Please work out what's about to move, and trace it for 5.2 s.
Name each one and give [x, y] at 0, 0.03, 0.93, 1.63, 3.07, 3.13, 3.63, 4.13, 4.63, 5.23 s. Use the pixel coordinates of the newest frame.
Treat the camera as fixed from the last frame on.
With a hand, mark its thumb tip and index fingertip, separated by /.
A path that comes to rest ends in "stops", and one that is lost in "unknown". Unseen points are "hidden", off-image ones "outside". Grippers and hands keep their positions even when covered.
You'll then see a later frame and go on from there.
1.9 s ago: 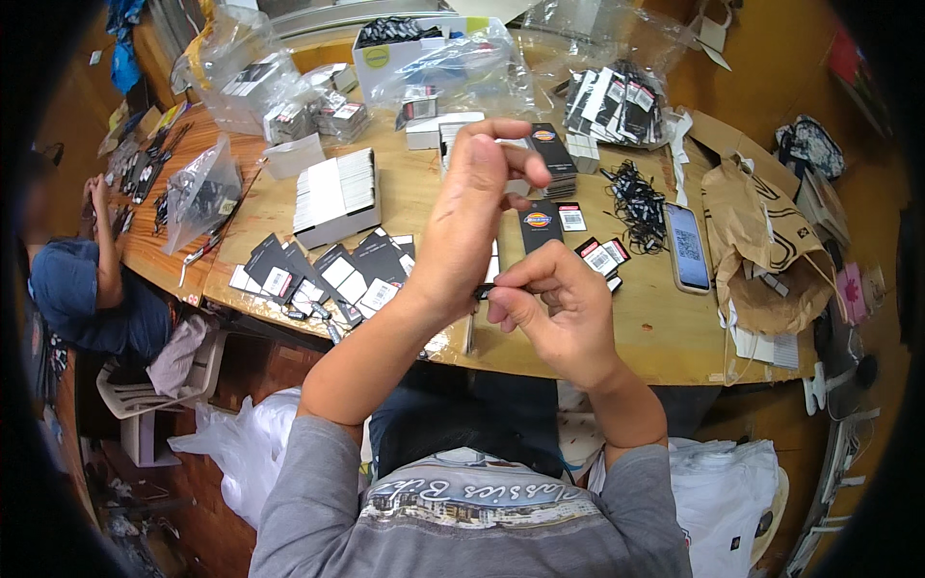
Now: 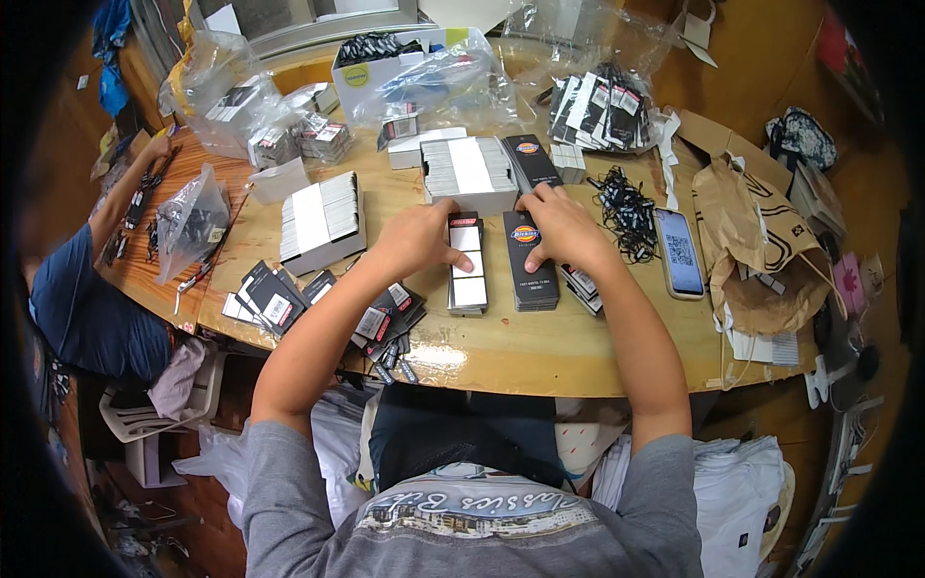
stack of small barcode tags: [582, 289] [582, 289] [582, 289] [582, 289] [582, 289] [582, 289] [582, 289] [576, 258] [609, 324] [616, 316]
long white tag with red header: [465, 253] [466, 252] [248, 359] [274, 361] [271, 368] [272, 367] [272, 362] [355, 408] [317, 442] hidden
left hand: [466, 266]/[454, 207] [465, 266]/[453, 205] [209, 343]/[220, 331] [252, 320]/[263, 337] [258, 326]/[267, 331] [268, 330]/[267, 332] [244, 322]/[267, 329] [339, 391]/[346, 379] [293, 395]/[319, 411] [302, 316]/[291, 283]
right hand: [537, 265]/[526, 208] [537, 263]/[525, 206] [677, 361]/[678, 354] [680, 360]/[679, 352] [681, 360]/[678, 351] [681, 359]/[678, 350] [678, 344]/[677, 344] [569, 272]/[584, 235] [593, 322]/[625, 289] [364, 326]/[379, 274]

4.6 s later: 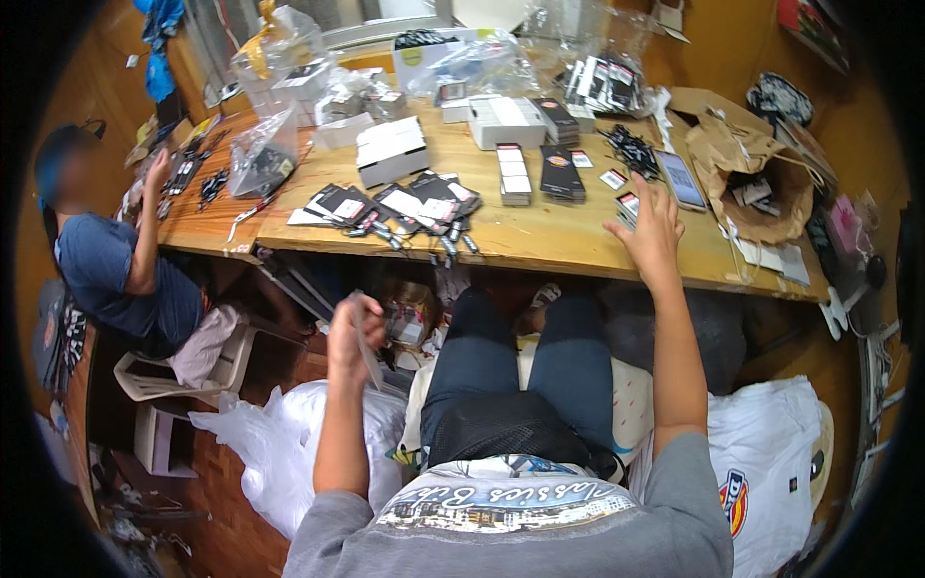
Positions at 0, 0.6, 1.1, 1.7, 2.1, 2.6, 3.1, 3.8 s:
pile of strung hang tags: [390, 207] [393, 213] [397, 216] [411, 215] [423, 203] [434, 203] stops
stack of black Dickies tags: [561, 173] [561, 173] [561, 173] [561, 173] [561, 173] [550, 176] [562, 198] [573, 202]
long white tag with red header: [366, 347] hidden hidden hidden hidden [413, 264] [494, 304] [509, 337]
left hand: [349, 293]/[373, 312] [365, 226]/[355, 204] [379, 232]/[371, 200] [392, 249]/[373, 202] [399, 226]/[402, 184] [430, 223]/[428, 202] [491, 276]/[482, 254] [506, 319]/[495, 285]
right hand: [615, 211]/[634, 178] [423, 230]/[436, 194] [417, 197]/[418, 164] [429, 199]/[430, 161] [441, 228]/[442, 179] [539, 161]/[571, 132] [543, 192]/[580, 151] [493, 196]/[519, 149]

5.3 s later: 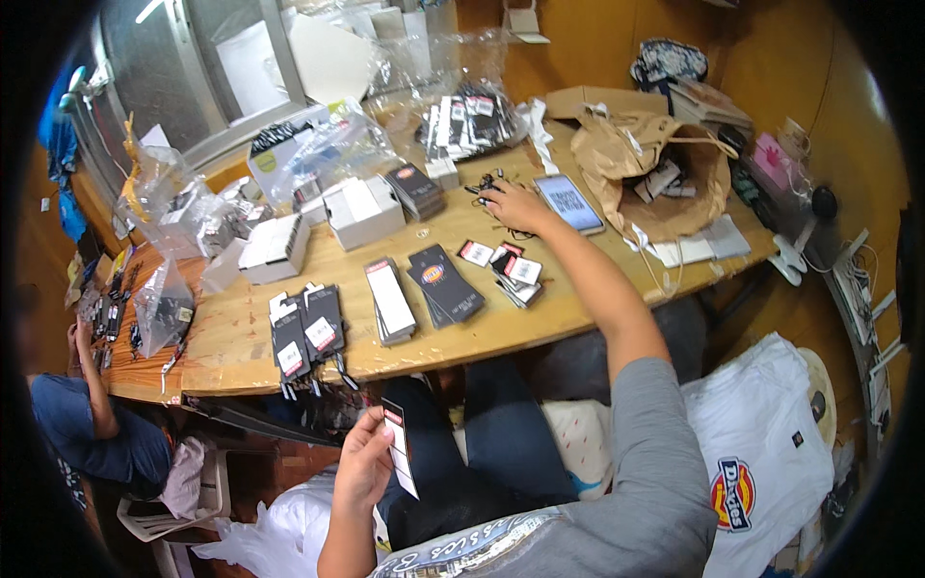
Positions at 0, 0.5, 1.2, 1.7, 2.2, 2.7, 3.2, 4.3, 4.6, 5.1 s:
heap of black string fasteners: [494, 194] [562, 247] [578, 266] stops
long white tag with red header: [399, 448] [423, 462] [399, 445] [406, 412] [428, 386] [457, 434] [443, 457] [467, 482] [454, 484] hidden
black Dickies tag: hidden hidden [454, 262] [453, 267] [469, 263] [439, 385] [414, 408] [462, 443] [465, 444] [454, 445]
small barcode tag: [476, 253] [476, 253] [473, 245] hidden hidden hidden [477, 239] [465, 432] [470, 436] [462, 450]
black string fastener: hidden hidden hidden hidden hidden hidden hidden [630, 200] [589, 252] [542, 345]
left hand: [389, 426]/[388, 416] [417, 439]/[419, 429] [390, 434]/[376, 432] [391, 394]/[388, 388] [406, 366]/[416, 353] [421, 383]/[423, 370] [392, 409]/[393, 388] [451, 432]/[453, 418] [459, 436]/[467, 416] [446, 451]/[450, 437]
right hand: [491, 208]/[485, 194] [562, 258]/[550, 244] [475, 257]/[490, 234] [443, 280]/[460, 244] [460, 255]/[475, 238] [470, 263]/[478, 258] [480, 247]/[487, 229] [627, 194]/[628, 191] [600, 253]/[595, 246] [487, 442]/[477, 426]

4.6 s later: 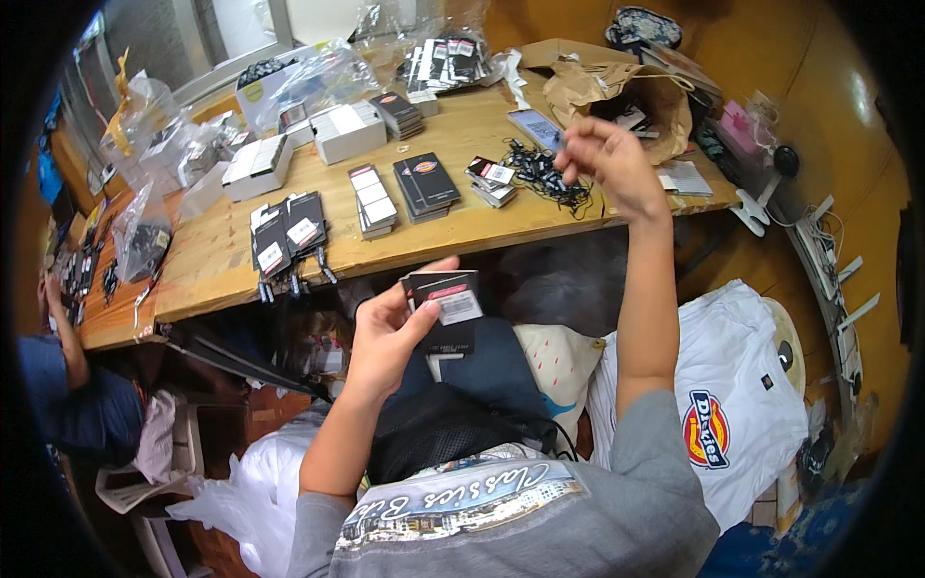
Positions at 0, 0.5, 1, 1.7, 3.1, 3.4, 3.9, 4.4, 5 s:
long white tag with red header: [437, 361] hidden hidden hidden hidden [402, 321] [391, 336] [402, 338] [439, 334]
black Dickies tag: [447, 321] [434, 326] [411, 345] [397, 325] [416, 321] [425, 326] [425, 325] [433, 338] [443, 330]
small barcode tag: [454, 301] [445, 321] [414, 329] [399, 311] [426, 321] [433, 321] [435, 317] [441, 322] [447, 327]
black string fastener: [561, 142] [519, 219] [473, 301] [429, 307] hidden hidden hidden hidden hidden
left hand: [442, 304]/[449, 284] [428, 327]/[432, 312] [400, 331]/[403, 318] [389, 310]/[387, 293] [419, 329]/[415, 306] [416, 332]/[418, 302] [411, 337]/[410, 316] [394, 320]/[405, 307] [419, 349]/[426, 330]
right hand: [570, 141]/[565, 138] [469, 316]/[458, 302] [538, 281]/[536, 276] [451, 312]/[441, 301] [435, 309]/[442, 305] [442, 314]/[453, 314] [435, 331]/[449, 326] [442, 335]/[453, 328] [440, 342]/[453, 336]

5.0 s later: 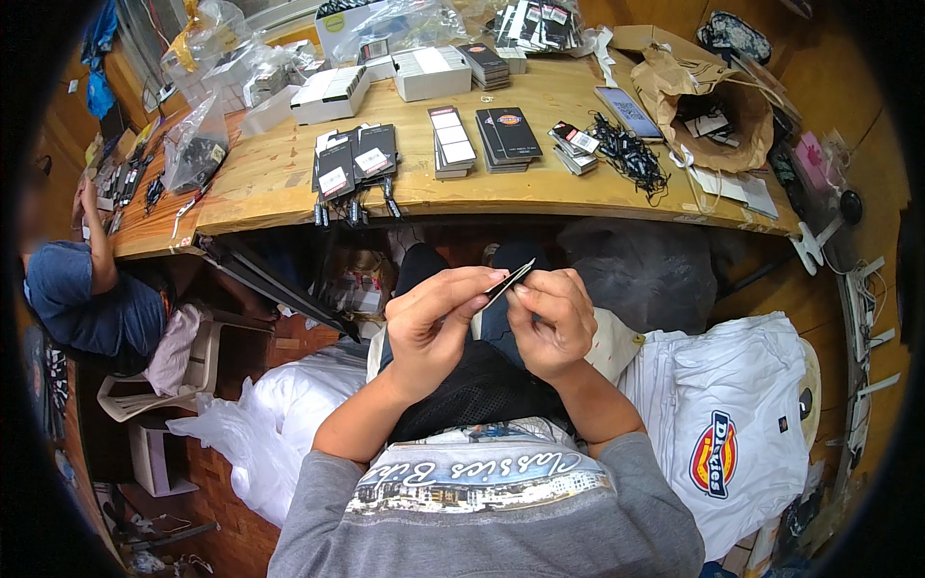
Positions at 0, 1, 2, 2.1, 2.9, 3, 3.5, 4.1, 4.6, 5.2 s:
long white tag with red header: [506, 285] [483, 269] hidden hidden hidden hidden hidden hidden hidden hidden
black Dickies tag: [509, 283] [494, 274] hidden hidden hidden [473, 324] [285, 224] [302, 167] stops
small barcode tag: [516, 279] [510, 288] hidden hidden hidden hidden hidden hidden [296, 177] [296, 177]
black string fastener: hidden [480, 271] [525, 298] [525, 298] [514, 307] [498, 325] hidden hidden hidden hidden
long white tag with red header: hidden hidden hidden hidden hidden hidden hidden [446, 137] [452, 132] [507, 194]
black Dickies tag: hidden hidden hidden hidden hidden hidden [502, 131] [502, 131] [513, 129] [541, 145]
left hand: [481, 296]/[495, 278] [408, 231]/[410, 235] [505, 298]/[491, 277] [506, 297]/[492, 277] [509, 321]/[502, 251] [479, 329]/[514, 271] [260, 230]/[256, 223] [330, 159]/[331, 145] [456, 144]/[427, 98] [506, 116]/[499, 106]
right hand: [504, 294]/[521, 290] [519, 292]/[516, 281] [542, 288]/[532, 283] [542, 287]/[533, 282] [519, 300]/[511, 301] [509, 311]/[500, 311] [392, 280]/[380, 262] [501, 124]/[497, 117] [509, 135]/[512, 108] [535, 102]/[539, 97]

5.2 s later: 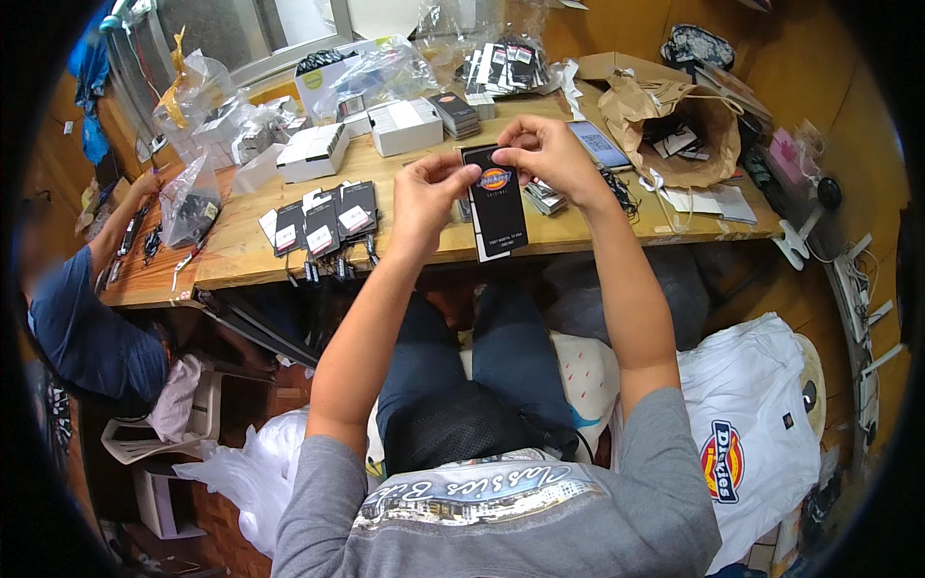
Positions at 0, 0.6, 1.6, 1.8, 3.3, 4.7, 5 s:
long white tag with red header: [478, 243] [475, 291] [502, 335] [499, 341] hidden hidden hidden
black Dickies tag: [497, 201] [490, 249] [507, 294] [504, 298] [468, 357] [450, 326] [444, 314]
small barcode tag: hidden [552, 168] [503, 271] [501, 275] [471, 328] [475, 299] [484, 301]
black string fastener: hidden hidden hidden [622, 191] [541, 276] [487, 351] [488, 348]
left hand: [474, 167]/[468, 158] [465, 220]/[456, 221] [490, 264]/[479, 264] [488, 269]/[477, 269] [454, 322]/[448, 317] [458, 317]/[459, 304] [454, 317]/[460, 291]
right hand: [502, 150]/[506, 144] [558, 167]/[568, 168] [616, 195]/[625, 193] [620, 183]/[628, 185] [595, 255]/[588, 253] [478, 311]/[486, 309] [491, 306]/[498, 304]

